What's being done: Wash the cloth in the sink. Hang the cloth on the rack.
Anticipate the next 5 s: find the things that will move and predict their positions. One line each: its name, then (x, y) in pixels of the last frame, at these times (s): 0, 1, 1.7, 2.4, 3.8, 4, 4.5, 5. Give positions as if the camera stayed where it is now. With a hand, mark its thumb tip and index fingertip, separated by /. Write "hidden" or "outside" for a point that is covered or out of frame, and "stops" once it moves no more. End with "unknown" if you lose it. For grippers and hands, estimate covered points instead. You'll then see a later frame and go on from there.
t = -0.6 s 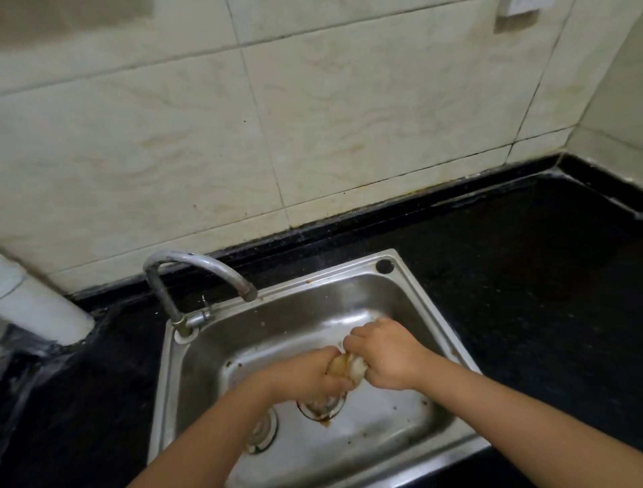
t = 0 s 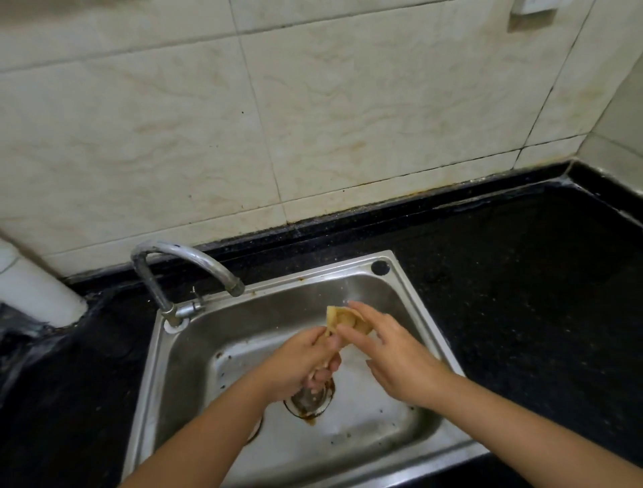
beige dishcloth: (345, 321) (358, 347) (348, 359) (353, 335) (348, 317) (342, 306) (329, 266) (324, 235)
left hand: (345, 338)/(347, 345) (365, 359)/(356, 353) (352, 349)/(333, 356) (364, 340)/(352, 345) (326, 329)/(323, 306) (314, 306)/(313, 301) (294, 247)/(296, 258) (294, 219)/(287, 213)
right hand: (371, 359)/(332, 318) (377, 350)/(376, 345) (372, 385)/(372, 371) (362, 322)/(370, 324) (367, 335)/(368, 317) (356, 321)/(368, 307) (351, 262)/(345, 247) (342, 232)/(332, 218)

